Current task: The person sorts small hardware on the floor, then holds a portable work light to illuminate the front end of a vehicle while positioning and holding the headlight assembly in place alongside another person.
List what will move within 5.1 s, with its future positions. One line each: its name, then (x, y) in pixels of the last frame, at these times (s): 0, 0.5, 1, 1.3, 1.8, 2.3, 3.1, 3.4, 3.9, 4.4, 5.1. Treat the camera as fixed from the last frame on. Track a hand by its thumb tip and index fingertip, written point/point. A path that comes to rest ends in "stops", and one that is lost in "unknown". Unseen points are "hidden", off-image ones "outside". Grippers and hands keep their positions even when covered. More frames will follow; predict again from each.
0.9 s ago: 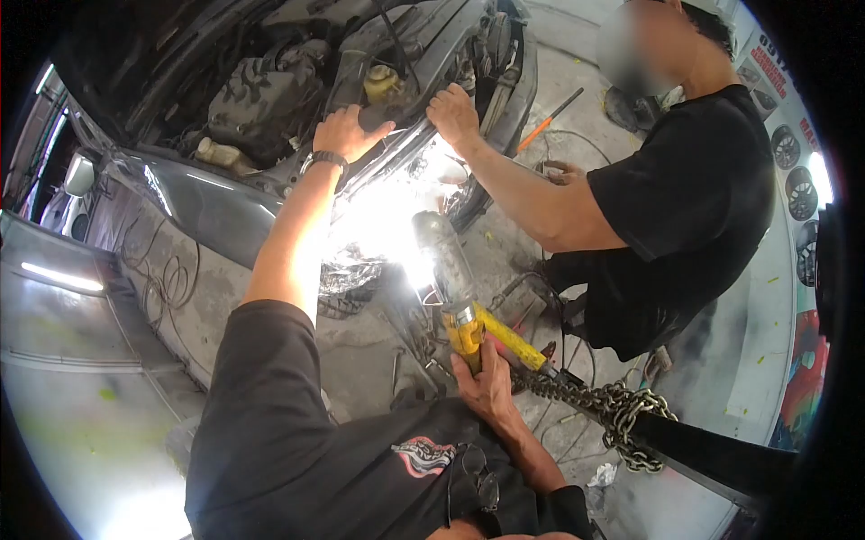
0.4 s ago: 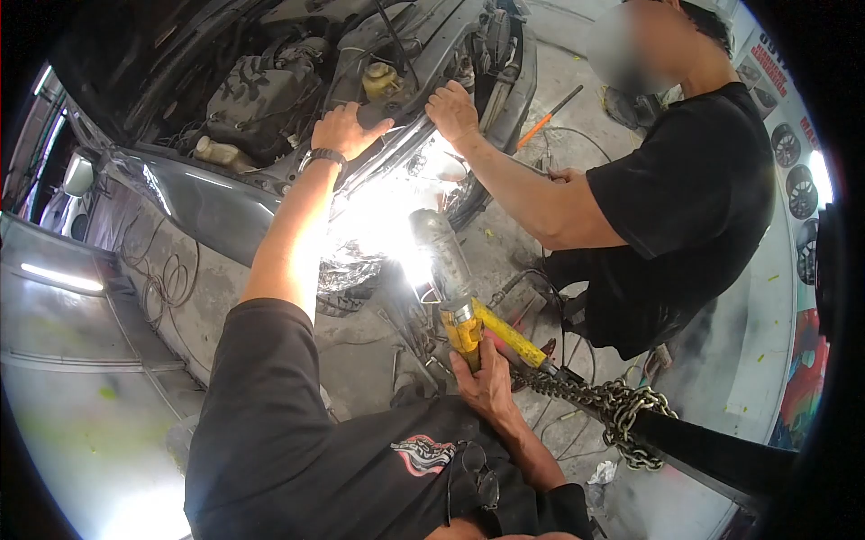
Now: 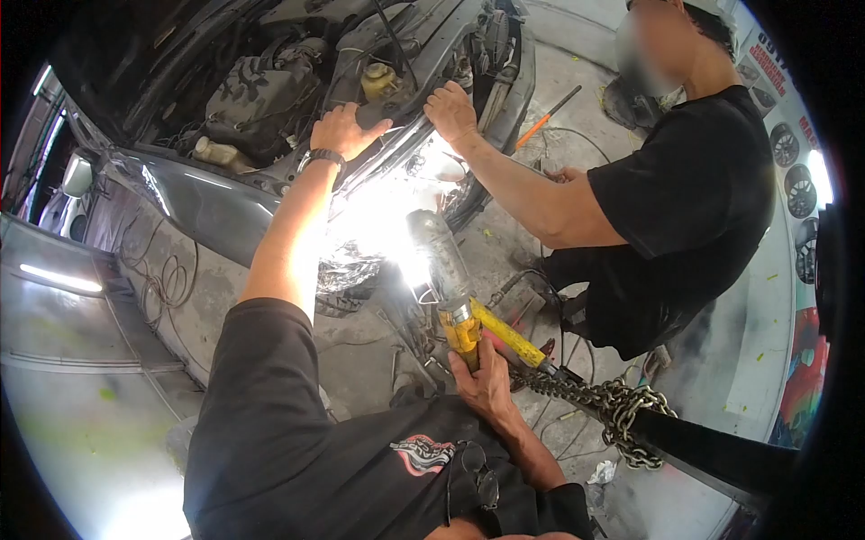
yellow-handled caged work light: (446, 285) (446, 284) (447, 284) (445, 285) (444, 285) (443, 285) (446, 287) (462, 307) (465, 343) (419, 386) (395, 426)
right hand: (453, 357)/(469, 343) (453, 357)/(470, 346) (453, 356)/(469, 342) (452, 357)/(468, 341) (453, 354)/(468, 341) (451, 357)/(466, 340) (454, 360)/(469, 345) (461, 380)/(476, 370) (456, 413)/(476, 392) (413, 448)/(435, 438) (389, 479)/(414, 474)

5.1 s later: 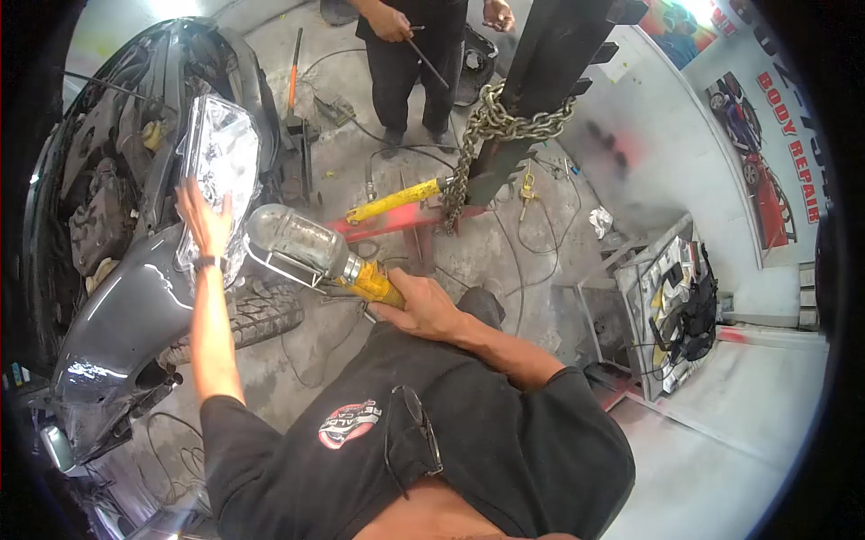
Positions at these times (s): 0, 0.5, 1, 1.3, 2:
yellow-handled caged work light: (324, 258) (448, 228) (575, 233) (581, 236) (546, 307)
left hand: (229, 192)/(192, 174) (424, 362)/(410, 361) (486, 348)/(467, 351) (489, 342)/(469, 346) (500, 384)/(495, 391)
right hand: (377, 308)/(391, 285) (506, 269)/(513, 249) (606, 271)/(604, 254) (611, 276)/(607, 261) (594, 319)/(593, 300)

